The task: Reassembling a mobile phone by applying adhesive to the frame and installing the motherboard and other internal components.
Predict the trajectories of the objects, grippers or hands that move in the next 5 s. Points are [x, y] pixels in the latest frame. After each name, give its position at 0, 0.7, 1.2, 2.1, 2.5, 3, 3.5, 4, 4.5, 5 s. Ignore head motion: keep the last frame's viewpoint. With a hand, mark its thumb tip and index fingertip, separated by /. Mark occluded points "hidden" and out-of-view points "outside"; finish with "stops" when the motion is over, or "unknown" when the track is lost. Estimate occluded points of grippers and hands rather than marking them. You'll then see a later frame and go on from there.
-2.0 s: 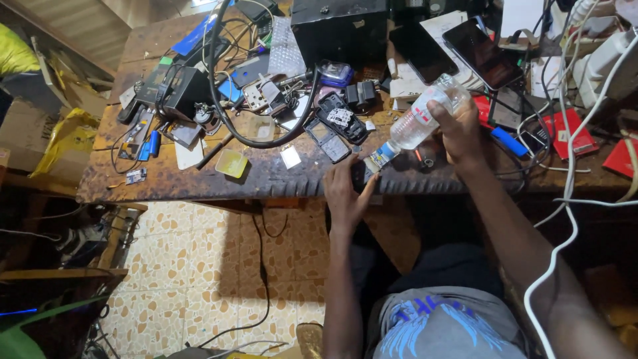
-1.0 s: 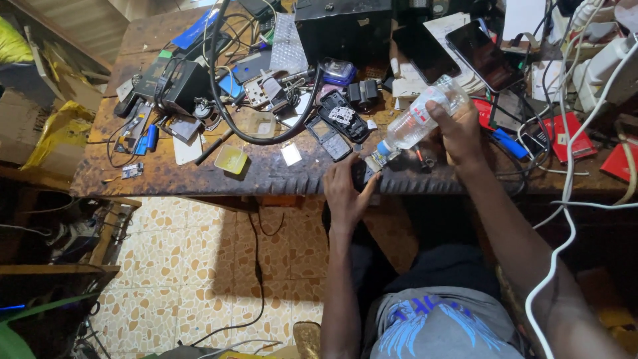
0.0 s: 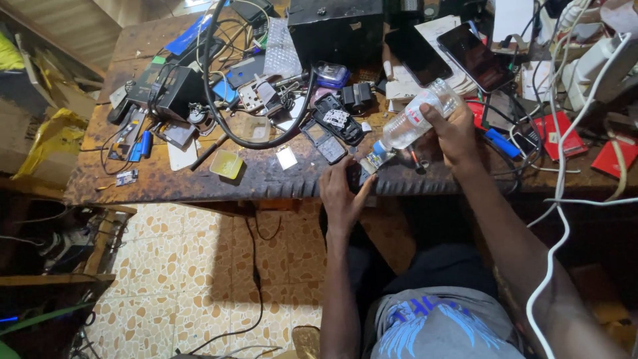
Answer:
clear plastic bottle with blue cap: [417, 117] [420, 113] [420, 119] [426, 114] [439, 119] [456, 154] [415, 248] [306, 252] [130, 189] [121, 175]
left hand: [374, 178]/[352, 157] [373, 177]/[350, 157] [374, 178]/[351, 157] [374, 179]/[351, 157] [375, 180]/[353, 160] [377, 180]/[355, 161] [436, 266]/[407, 230] [334, 253]/[302, 228] [161, 184]/[122, 195] [152, 176]/[114, 188]
right hand: [418, 102]/[429, 98] [426, 98]/[438, 90] [423, 101]/[434, 97] [431, 96]/[442, 87] [467, 102]/[446, 107] [490, 149]/[466, 149] [432, 247]/[407, 256] [407, 244]/[398, 241] [422, 220]/[419, 212] [416, 186]/[413, 172]

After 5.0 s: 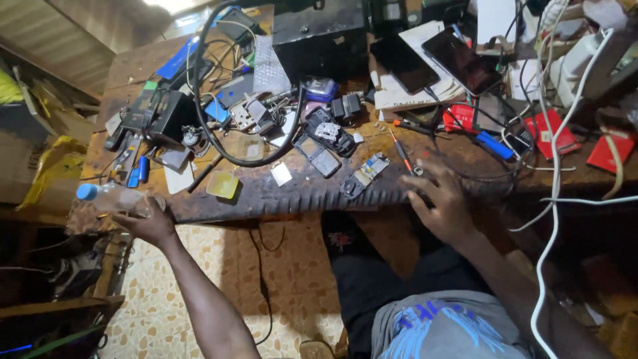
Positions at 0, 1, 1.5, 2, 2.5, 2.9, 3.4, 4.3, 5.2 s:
left hand: [149, 198]/[111, 212] [150, 194]/[111, 214] [144, 194]/[112, 212] [145, 192]/[111, 212] [146, 190]/[110, 209] [145, 192]/[108, 210] [146, 192]/[109, 212] [147, 200]/[112, 216] [367, 194]/[347, 166]
right hand: [408, 191]/[404, 178] [380, 182]/[379, 168] [386, 180]/[380, 166] [434, 142]/[414, 147] [445, 149]/[401, 150] [398, 225]/[391, 185] [405, 191]/[401, 168] [438, 157]/[452, 175] [433, 166]/[431, 161]

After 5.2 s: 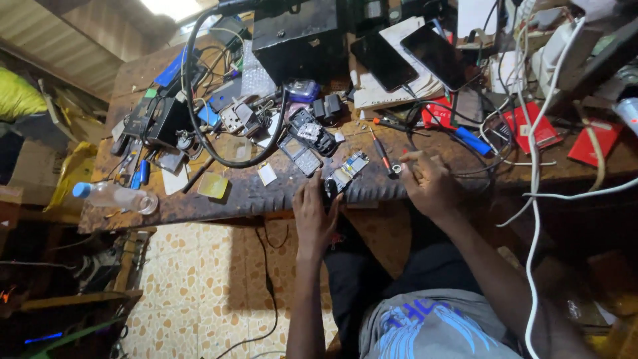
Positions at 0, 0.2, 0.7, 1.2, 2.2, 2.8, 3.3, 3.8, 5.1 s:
left hand: [341, 196]/[319, 170] [341, 196]/[320, 171] [329, 181]/[323, 171] [330, 188]/[320, 174] [332, 191]/[322, 176] [330, 189]/[320, 175] [330, 190]/[319, 175] [330, 191]/[319, 174] [340, 194]/[344, 177]
right hand: [406, 167]/[403, 163] [405, 168]/[402, 161] [404, 165]/[401, 157] [404, 166]/[401, 160] [387, 175]/[384, 170] [355, 184]/[342, 174] [357, 180]/[352, 172] [355, 178]/[343, 147] [351, 179]/[347, 156]

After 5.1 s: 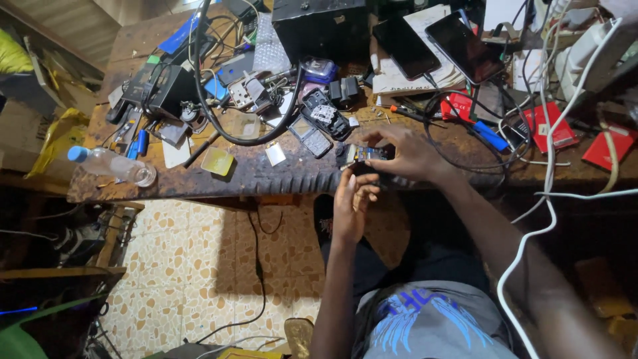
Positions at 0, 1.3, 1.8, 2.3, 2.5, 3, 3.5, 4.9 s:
phone motherboard with attached display: [366, 154] [350, 151] stops
left hand: [353, 178]/[357, 162] [353, 153]/[342, 151] [350, 152]/[343, 153] [349, 154]/[339, 153] [348, 154]/[335, 150] [344, 156]/[327, 152] stops
right hand: [367, 163]/[365, 140] [379, 152]/[381, 120] [387, 143]/[393, 115] [385, 148]/[384, 132] [395, 149]/[387, 131] [392, 159]/[400, 152] [361, 177]/[376, 150] [367, 176]/[377, 153]

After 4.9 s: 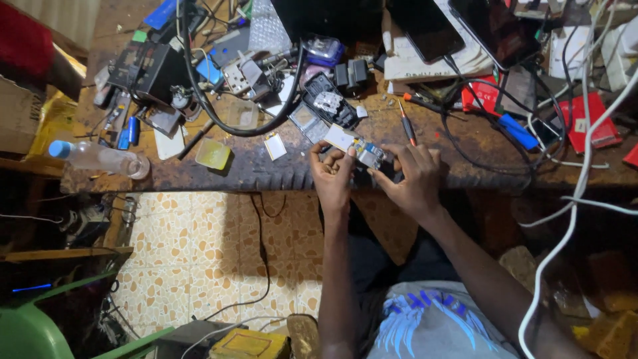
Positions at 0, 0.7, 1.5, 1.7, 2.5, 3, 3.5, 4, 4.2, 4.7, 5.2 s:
left hand: [352, 150]/[329, 143] [351, 148]/[329, 141] [352, 149]/[330, 140] [352, 148]/[330, 139] [355, 147]/[331, 138] [355, 148]/[331, 139] [355, 150]/[330, 139] [354, 151]/[331, 141] [354, 151]/[332, 142] [351, 154]/[345, 148] [356, 153]/[350, 149]

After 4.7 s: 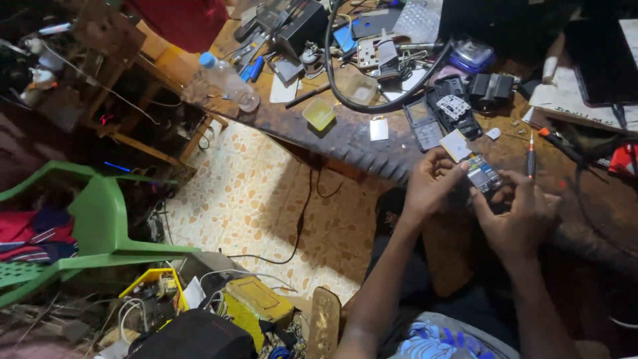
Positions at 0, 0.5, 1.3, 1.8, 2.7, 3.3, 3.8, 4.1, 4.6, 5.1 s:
phone motherboard with attached display: [471, 163] [469, 163] [471, 159] [472, 161] [474, 160] [470, 162] [464, 165] [464, 169] [463, 167] [461, 173]
left hand: [466, 165]/[459, 157] [467, 167]/[461, 161] [463, 161]/[465, 169] [466, 161]/[480, 173] [490, 158]/[497, 171] [471, 162]/[490, 163] [466, 168]/[484, 165] [465, 170]/[484, 166] [463, 170]/[482, 166] [446, 166]/[478, 168]
right hand: [476, 188]/[501, 175] [475, 194]/[500, 176] [476, 188]/[503, 169] [477, 187]/[505, 172] [477, 197]/[489, 175] [514, 235]/[543, 194] [529, 236]/[540, 216] [532, 239]/[537, 216] [532, 264]/[517, 281] [509, 284]/[504, 263]

